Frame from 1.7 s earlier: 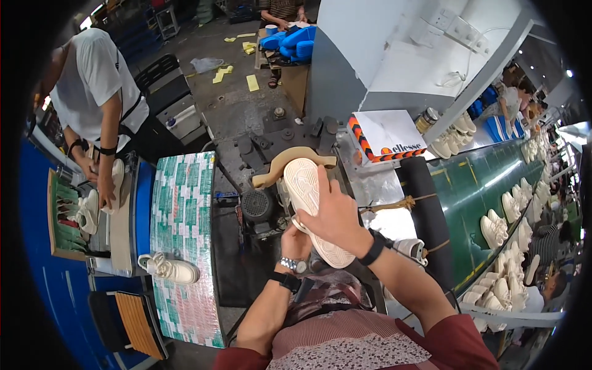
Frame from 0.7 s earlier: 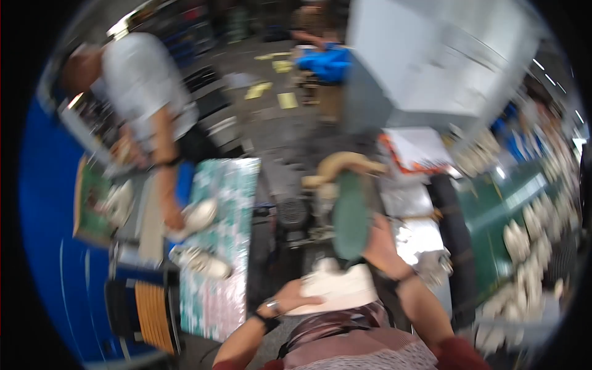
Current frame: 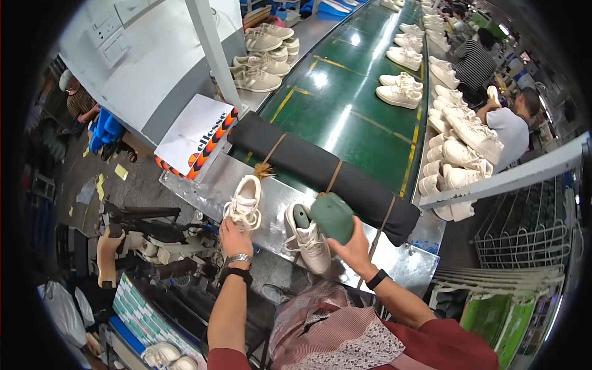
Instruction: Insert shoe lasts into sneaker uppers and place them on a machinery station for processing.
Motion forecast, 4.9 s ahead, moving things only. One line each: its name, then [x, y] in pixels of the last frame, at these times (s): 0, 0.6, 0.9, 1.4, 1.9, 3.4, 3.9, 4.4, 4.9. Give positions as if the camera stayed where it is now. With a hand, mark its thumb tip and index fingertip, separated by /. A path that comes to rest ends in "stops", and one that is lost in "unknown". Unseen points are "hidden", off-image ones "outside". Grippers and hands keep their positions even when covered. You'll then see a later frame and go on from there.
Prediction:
cream sneaker: [244, 205] [238, 214] [238, 214] [238, 214] [238, 214] [243, 191] [365, 132] [411, 140] hidden
cream sneaker: [309, 240] [303, 235] [196, 266] [186, 265] [187, 268] [259, 216] [356, 161] [392, 162] hidden
green shoe last: [332, 217] [360, 227] [360, 227] [360, 227] [360, 227] [360, 227] [360, 227] [349, 261] [366, 346]
green shoe last: [301, 217] [277, 222] hidden hidden hidden [375, 226] [356, 235] [341, 225] [378, 324]
left hand: [245, 231]/[228, 217] [296, 249]/[296, 236] [186, 273]/[199, 256] [189, 274]/[205, 255] [180, 271]/[194, 249] [261, 212]/[244, 201] [352, 165]/[363, 139] [336, 219]/[331, 222] [361, 328]/[372, 316]
right hand: [332, 239]/[350, 219] [322, 227]/[319, 211] [186, 268]/[179, 225] [168, 286]/[141, 249] [169, 289]/[140, 256] [363, 232]/[379, 223] [327, 252]/[330, 229] [330, 249]/[335, 264] [359, 340]/[354, 334]

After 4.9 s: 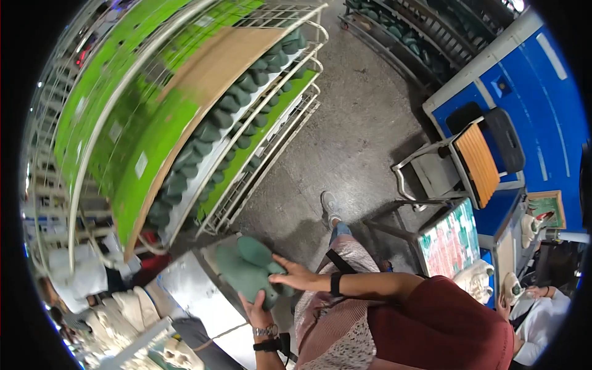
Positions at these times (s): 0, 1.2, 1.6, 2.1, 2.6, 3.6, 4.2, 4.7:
cream sneaker: [468, 277] [468, 277] [468, 277] [468, 277] [463, 266] outside outside outside
cream sneaker: [470, 295] [470, 295] [470, 295] [474, 299] [425, 368] outside stops
green shoe last: hidden hidden [487, 270] [487, 270] [465, 313] outside hidden hidden
green shoe last: hidden hidden [491, 289] [488, 297] outside outside hidden hidden
left hand: [263, 293]/[246, 280] [280, 176]/[275, 166] [311, 186]/[314, 178] [464, 272]/[482, 258] [472, 261]/[480, 256] outside outside [360, 361]/[364, 364]
right hand: [271, 277]/[275, 255] [308, 179]/[315, 175] [416, 299]/[421, 299] [471, 295]/[476, 296] [406, 362]/[412, 366] outside outside outside

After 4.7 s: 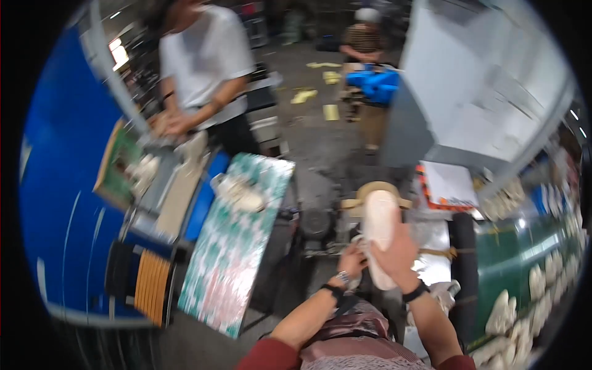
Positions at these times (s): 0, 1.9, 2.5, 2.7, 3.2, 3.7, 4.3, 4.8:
cream sneaker: [382, 236] [436, 266] stops
cream sneaker: [442, 300] [426, 292] [397, 255] [381, 233] [379, 240] [387, 244] [320, 310] [393, 301]
green shoe last: hidden [430, 340] hidden hidden hidden hidden [436, 351] [436, 351]
green shoe last: hidden [423, 283] hidden hidden hidden hidden [351, 225] [446, 286]
left hand: [363, 258]/[363, 247] [412, 307]/[403, 289] [379, 252]/[394, 253] [359, 229]/[385, 229] [353, 270]/[364, 282] [364, 232]/[388, 229] [308, 305]/[314, 292] [388, 304]/[391, 279]
right hand: [374, 243]/[399, 209] [420, 345]/[433, 343] [399, 257]/[424, 230] [373, 226]/[401, 194] [368, 239]/[388, 202] [371, 247]/[397, 210] [366, 223]/[347, 222] [441, 308]/[461, 297]

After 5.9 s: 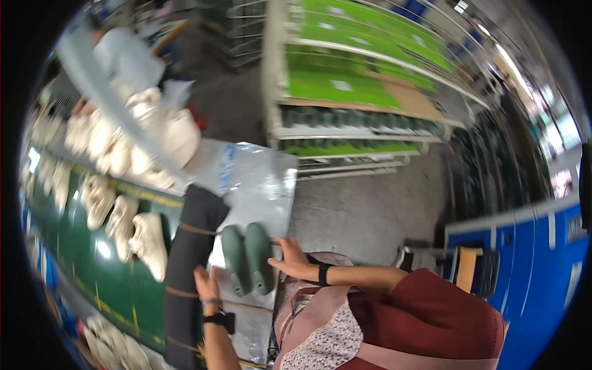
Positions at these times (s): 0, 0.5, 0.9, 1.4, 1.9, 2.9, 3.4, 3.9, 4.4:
cream sneaker: hidden hidden hidden hidden hidden outside outside [363, 357] [301, 359]
cream sneaker: hidden hidden hidden hidden hidden outside outside [373, 362] [264, 332]
green shoe last: [259, 257] [317, 227] [401, 196] [417, 165] hidden hidden hidden hidden hidden
green shoe last: [235, 259] [270, 237] [376, 196] [384, 172] hidden hidden hidden hidden hidden
green shoe last: hidden hidden hidden hidden hidden outside outside outside [244, 344]
left hand: [212, 268]/[203, 267] [279, 250]/[265, 241] [380, 208]/[369, 187] [385, 178]/[382, 163] [376, 171]/[369, 159] [384, 221]/[387, 219] [400, 263]/[402, 260] [376, 349]/[378, 366] [314, 354]/outside
right hand: [271, 262]/[278, 240] [301, 244]/[300, 233] [389, 205]/[382, 208] [402, 170]/[404, 171] [385, 165]/[388, 163] outside outside outside [251, 342]/[251, 333]

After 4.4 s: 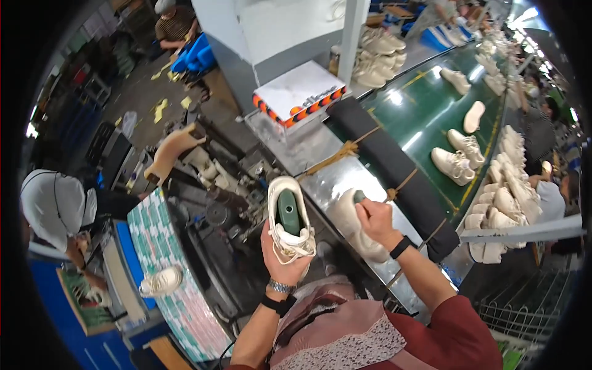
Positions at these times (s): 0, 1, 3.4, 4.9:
cream sneaker: [290, 222] [244, 212] [323, 181] [335, 174]
cream sneaker: [361, 225] [357, 221] hidden [222, 202]
green shoe last: [289, 211] hidden [385, 205] hidden
left hand: [313, 249]/[281, 221] [244, 221]/[260, 208] [311, 203]/[303, 192] [224, 206]/[242, 186]
right hand: [358, 206]/[364, 212] [240, 199]/[250, 170] [383, 205]/[372, 203] [210, 215]/[205, 167]

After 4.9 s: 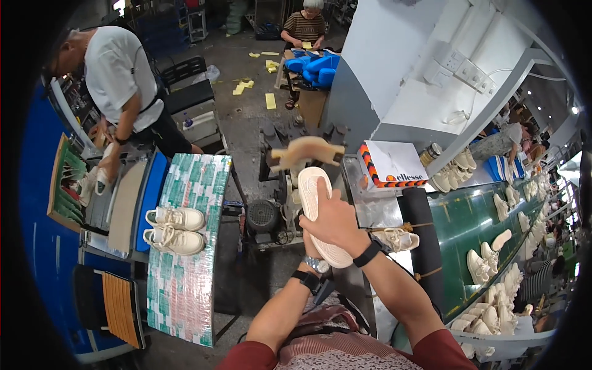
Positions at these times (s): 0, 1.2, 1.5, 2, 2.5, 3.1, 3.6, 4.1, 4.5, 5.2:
cream sneaker: [396, 240] [396, 240] [396, 240] [396, 240] [403, 248] [467, 269] hidden hidden hidden hidden
cream sneaker: [324, 216] [297, 280] [279, 305] [386, 269] [385, 262] [451, 273] hidden hidden hidden hidden
green shoe last: hidden [411, 325] [411, 325] [411, 325] [411, 325] [400, 335] [383, 349] outside outside hidden
green shoe last: hidden [302, 216] [301, 222] [436, 303] [405, 324] [404, 316] [393, 327] outside outside hidden
left hand: [308, 217]/[331, 210] [280, 277]/[293, 270] [276, 307]/[275, 287] [384, 274]/[389, 241] [384, 262]/[389, 245] [436, 264]/[446, 262] [387, 318]/[382, 316] outside outside outside
right hand: [305, 219]/[327, 178] [340, 235]/[329, 232] [306, 232]/[310, 213] [426, 318]/[450, 311] [393, 308]/[415, 306] [382, 315]/[398, 323] [383, 333]/[366, 340] outside outside outside

